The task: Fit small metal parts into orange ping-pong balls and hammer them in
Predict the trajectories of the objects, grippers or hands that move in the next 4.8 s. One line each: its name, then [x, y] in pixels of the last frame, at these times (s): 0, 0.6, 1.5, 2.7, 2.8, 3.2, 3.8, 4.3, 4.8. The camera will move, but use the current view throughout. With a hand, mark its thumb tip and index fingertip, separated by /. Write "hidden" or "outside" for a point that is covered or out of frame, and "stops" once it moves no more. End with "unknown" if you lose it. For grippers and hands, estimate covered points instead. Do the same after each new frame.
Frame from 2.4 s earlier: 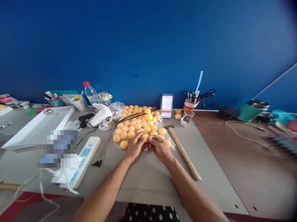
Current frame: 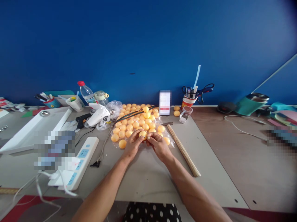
wooden-handled hammer: [181, 149] [181, 149] [181, 149] [181, 149] [181, 149] [181, 149] [181, 149] [172, 131] [174, 127]
right hand: [147, 137]/[148, 139] [147, 137]/[148, 139] [147, 137]/[148, 139] [146, 138]/[148, 140] [146, 137]/[148, 140] [146, 137]/[148, 138] [147, 136]/[149, 138] [176, 129]/[176, 126] [177, 130]/[175, 129]

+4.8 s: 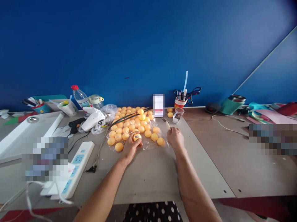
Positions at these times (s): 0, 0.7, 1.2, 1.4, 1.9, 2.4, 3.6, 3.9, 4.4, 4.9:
wooden-handled hammer: [169, 128] [154, 145] [152, 143] [153, 142] [153, 143] stops
right hand: [171, 131]/[169, 130] [149, 141]/[152, 145] [148, 140]/[152, 145] [149, 140]/[153, 145] [149, 141]/[152, 146] stops

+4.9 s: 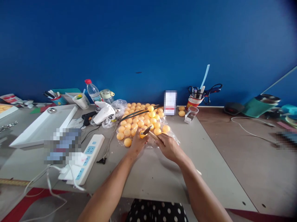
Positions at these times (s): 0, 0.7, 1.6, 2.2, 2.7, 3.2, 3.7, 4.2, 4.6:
wooden-handled hammer: [162, 142] [162, 142] [162, 143] [162, 143] [162, 142] [169, 138] [184, 136] [188, 145] [188, 150]
right hand: [157, 140]/[161, 145] [156, 140]/[159, 145] [156, 140]/[160, 146] [156, 140]/[160, 146] [157, 140]/[161, 146] [164, 134]/[164, 137] [180, 131]/[180, 129] [179, 134]/[179, 131] [176, 128]/[174, 124]

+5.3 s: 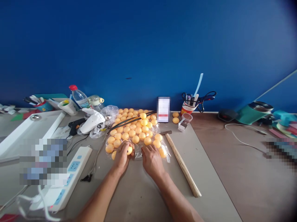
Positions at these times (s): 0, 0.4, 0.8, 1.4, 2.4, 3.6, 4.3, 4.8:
orange ping-pong ball: [129, 150] [128, 151] [134, 154] [135, 154] [135, 152] stops
left hand: [130, 142]/[131, 147] [129, 142]/[131, 149] [135, 147]/[138, 154] [137, 145]/[137, 153] [136, 144]/[139, 145] [136, 144]/[140, 145] [136, 144]/[139, 145] [140, 148]/[140, 147]
right hand: [145, 151]/[142, 155] [143, 152]/[137, 149] [143, 151]/[139, 143] [145, 144]/[142, 138] [145, 145]/[140, 138] [144, 147]/[142, 147] [144, 149]/[141, 148] [141, 145]/[140, 141]

